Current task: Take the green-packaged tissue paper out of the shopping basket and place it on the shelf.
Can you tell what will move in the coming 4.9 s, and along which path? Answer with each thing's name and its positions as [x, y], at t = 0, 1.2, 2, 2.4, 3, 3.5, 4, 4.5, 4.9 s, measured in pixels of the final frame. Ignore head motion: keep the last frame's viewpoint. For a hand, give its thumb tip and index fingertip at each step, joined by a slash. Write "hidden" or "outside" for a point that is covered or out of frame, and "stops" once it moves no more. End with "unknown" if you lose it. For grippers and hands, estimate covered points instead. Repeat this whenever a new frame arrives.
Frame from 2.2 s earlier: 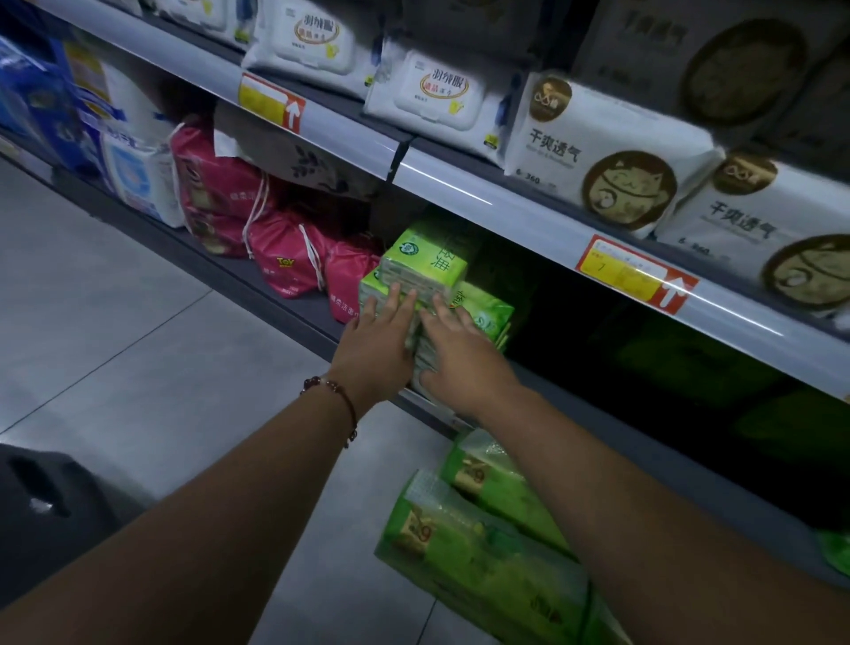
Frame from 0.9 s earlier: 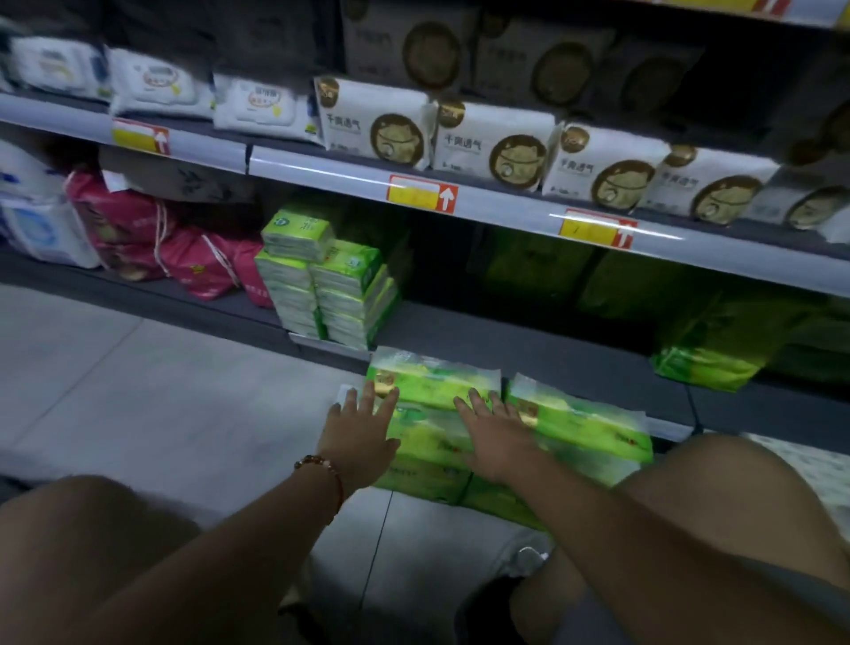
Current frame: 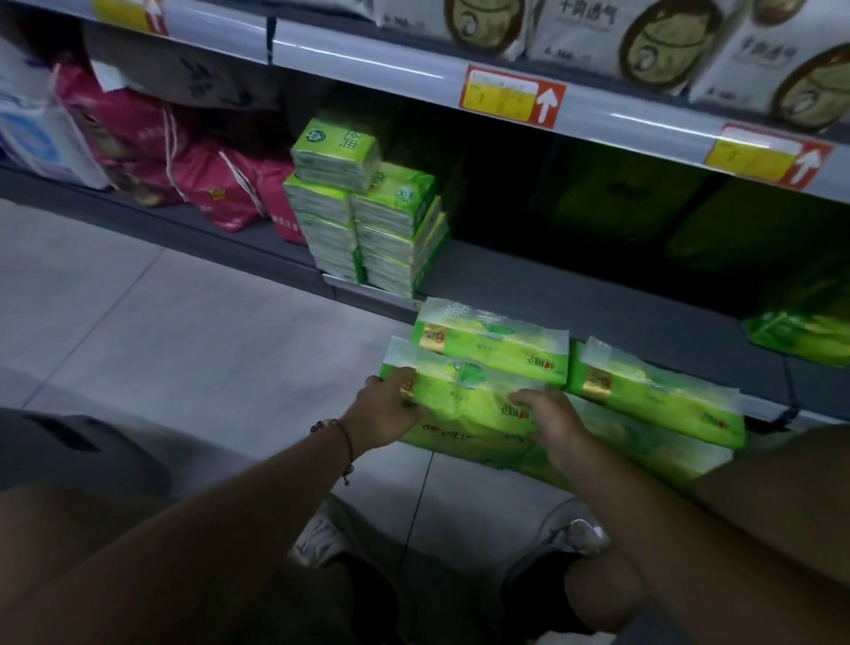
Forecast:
large green tissue pack: [465, 410] [525, 330] [540, 256] [542, 252] [536, 251] [536, 219] [548, 204] stops
left hand: [429, 413]/[416, 375] [456, 341]/[456, 285] [482, 282]/[460, 218] [509, 327]/[493, 280] [508, 310]/[495, 269] [508, 278]/[498, 239] [507, 288]/[504, 242] [448, 357]/[448, 312] [432, 361]/[415, 321]
right hand: [509, 393]/[537, 388] [624, 329]/[630, 309] [572, 284]/[596, 273] [561, 314]/[602, 295] [532, 321]/[557, 299] [529, 294]/[558, 267] [548, 308]/[574, 266] [526, 379]/[546, 330] [529, 376]/[563, 355]

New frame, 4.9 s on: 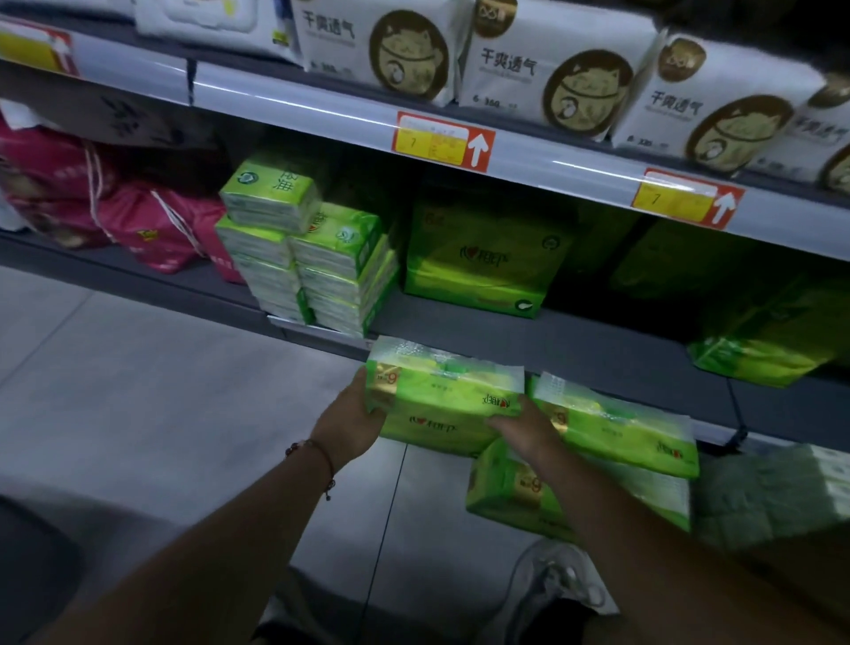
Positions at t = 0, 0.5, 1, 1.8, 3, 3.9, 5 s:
large green tissue pack: [444, 399] [443, 400] [448, 348] [464, 299] [461, 289] [453, 291] [453, 291]
large green tissue pack: [615, 430] [615, 430] [615, 430] [615, 430] [615, 430] [615, 430] [596, 425]
left hand: [384, 407]/[365, 364] [392, 405]/[376, 385] [389, 360]/[357, 306] [420, 337]/[395, 270] [435, 376]/[444, 321] [739, 458]/[719, 382] [573, 430]/[558, 382]
right hand: [485, 417]/[519, 392] [476, 398]/[499, 402] [524, 319]/[537, 310] [508, 316]/[540, 284] [492, 350]/[517, 324] [799, 476]/[832, 407] [667, 473]/[688, 440]

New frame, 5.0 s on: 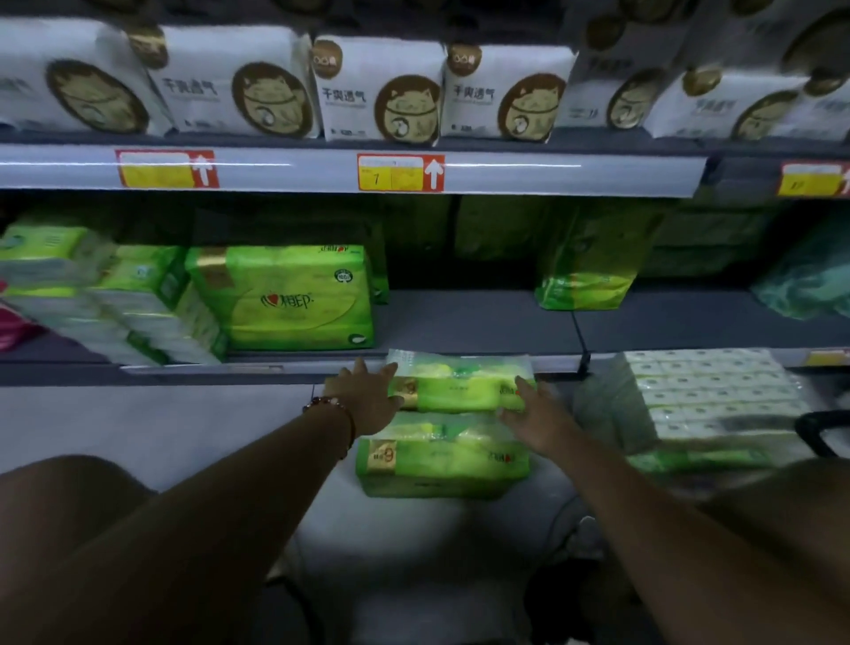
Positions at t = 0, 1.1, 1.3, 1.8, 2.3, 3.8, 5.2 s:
large green tissue pack: [461, 384] [466, 367] [486, 342] [484, 290] [489, 287] [473, 240] [473, 240]
large green tissue pack: [444, 456] [444, 456] [444, 456] [444, 456] [444, 456] [444, 456] [451, 439]
left hand: [402, 396]/[391, 357] [427, 385]/[419, 356] [443, 359]/[432, 317] [437, 342]/[439, 282] [464, 391]/[471, 328] [439, 344]/[434, 297] [407, 419]/[389, 424]
right hand: [494, 410]/[517, 377] [528, 364]/[528, 362] [559, 323]/[558, 319] [530, 298]/[547, 280] [530, 305]/[582, 281] [504, 348]/[506, 300] [497, 424]/[501, 433]

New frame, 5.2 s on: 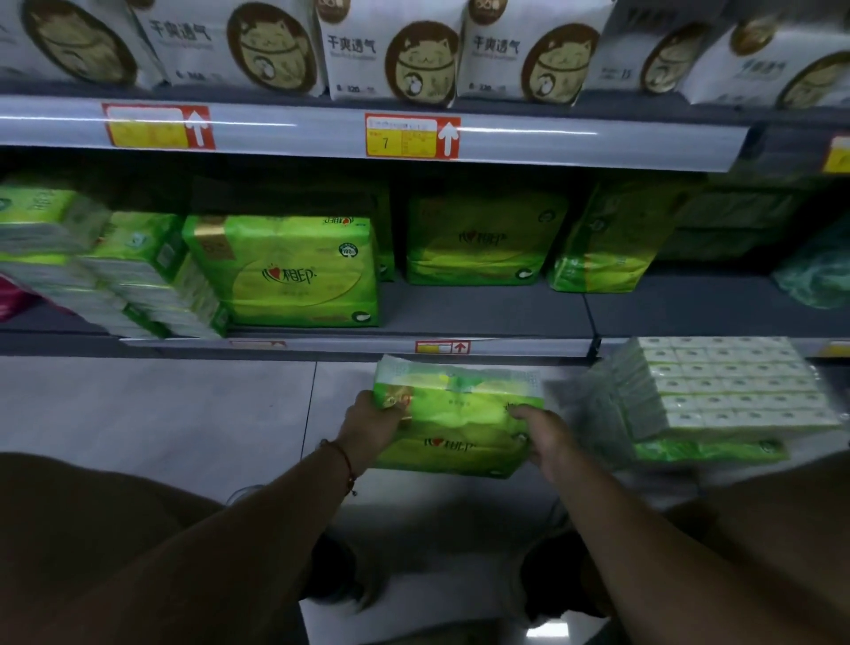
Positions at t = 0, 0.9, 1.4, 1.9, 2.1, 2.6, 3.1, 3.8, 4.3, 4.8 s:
large green tissue pack: [456, 420] [483, 267] [480, 267] [456, 266] stops
green and white pocket tissue multipack: [720, 388] [720, 388] [720, 388] [720, 388] [720, 388] [720, 388] [726, 380] [789, 304] [740, 273] [725, 264]
left hand: [411, 400]/[393, 404] [426, 307]/[396, 258] [444, 282]/[388, 240] [633, 344]/[631, 266] [716, 396]/[724, 314] [675, 385]/[680, 335] [708, 421]/[669, 352] [756, 305]/[701, 275] [712, 290]/[690, 259] [726, 355]/[723, 312]
right hand: [505, 408]/[508, 417] [531, 280]/[541, 267] [526, 265]/[552, 248] [681, 358]/[708, 302] [800, 428]/[831, 366] [749, 385]/[769, 335] [808, 396]/[806, 407] outside [788, 298]/[800, 260] [763, 357]/[774, 315]

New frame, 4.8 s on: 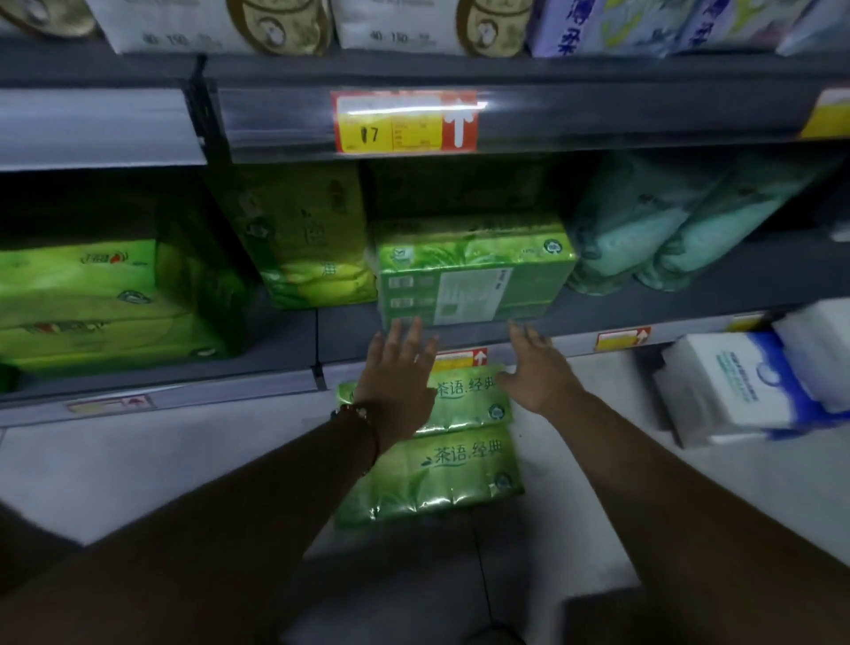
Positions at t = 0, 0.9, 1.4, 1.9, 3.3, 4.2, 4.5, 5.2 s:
green and white pocket tissue multipack: [432, 475] [432, 475] [432, 475] [432, 470] [497, 276] [527, 323] stops
green and white pocket tissue multipack: [445, 402] [445, 402] [445, 402] [445, 402] [445, 402] [445, 402] [423, 406] [508, 399]
left hand: [435, 382]/[434, 326] [427, 352]/[415, 300] [374, 469]/[359, 400] [374, 501]/[349, 439] [414, 318]/[406, 275] [461, 472]/[435, 403] [383, 453]/[352, 432] [451, 429]/[440, 422]
right hand: [493, 374]/[513, 317] [481, 342]/[488, 288] [451, 458]/[457, 382] [462, 471]/[511, 458] [559, 277]/[561, 271] [519, 434]/[546, 377] [481, 448]/[488, 427] [573, 395]/[589, 386]

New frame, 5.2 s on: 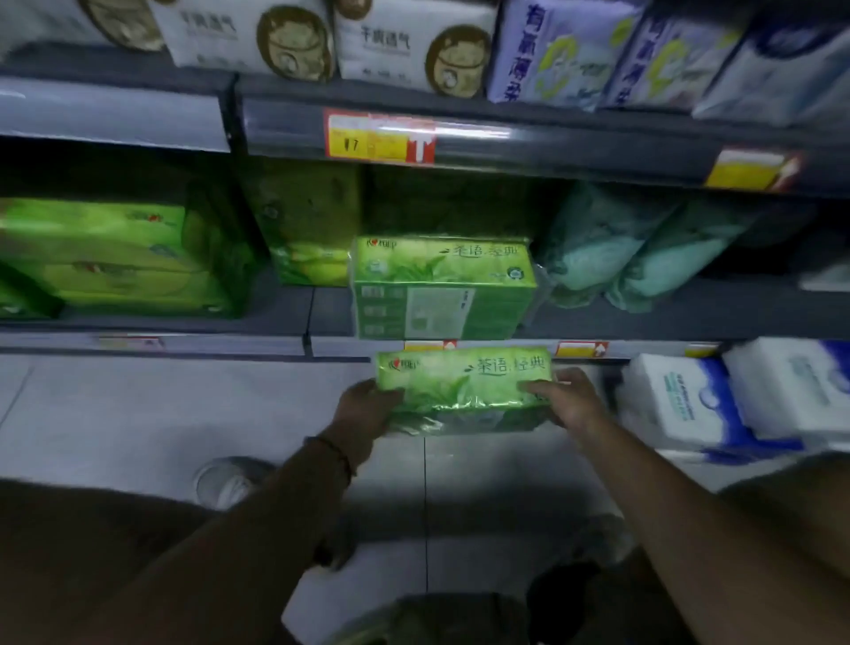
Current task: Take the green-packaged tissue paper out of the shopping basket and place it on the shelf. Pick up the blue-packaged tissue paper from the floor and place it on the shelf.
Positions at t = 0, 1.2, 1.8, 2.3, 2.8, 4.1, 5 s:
green and white pocket tissue multipack: [465, 388] [469, 252] [471, 258] [471, 256] [461, 240] [500, 245] hidden
left hand: [405, 400]/[398, 395] [404, 315]/[364, 260] [423, 373]/[417, 319] [419, 363]/[420, 290] [417, 327]/[408, 260] [739, 397]/[749, 344] outside
right hand: [515, 388]/[532, 383] [534, 292]/[552, 272] [533, 342]/[571, 291] [519, 363]/[548, 300] [499, 334]/[526, 269] [817, 379]/outside outside

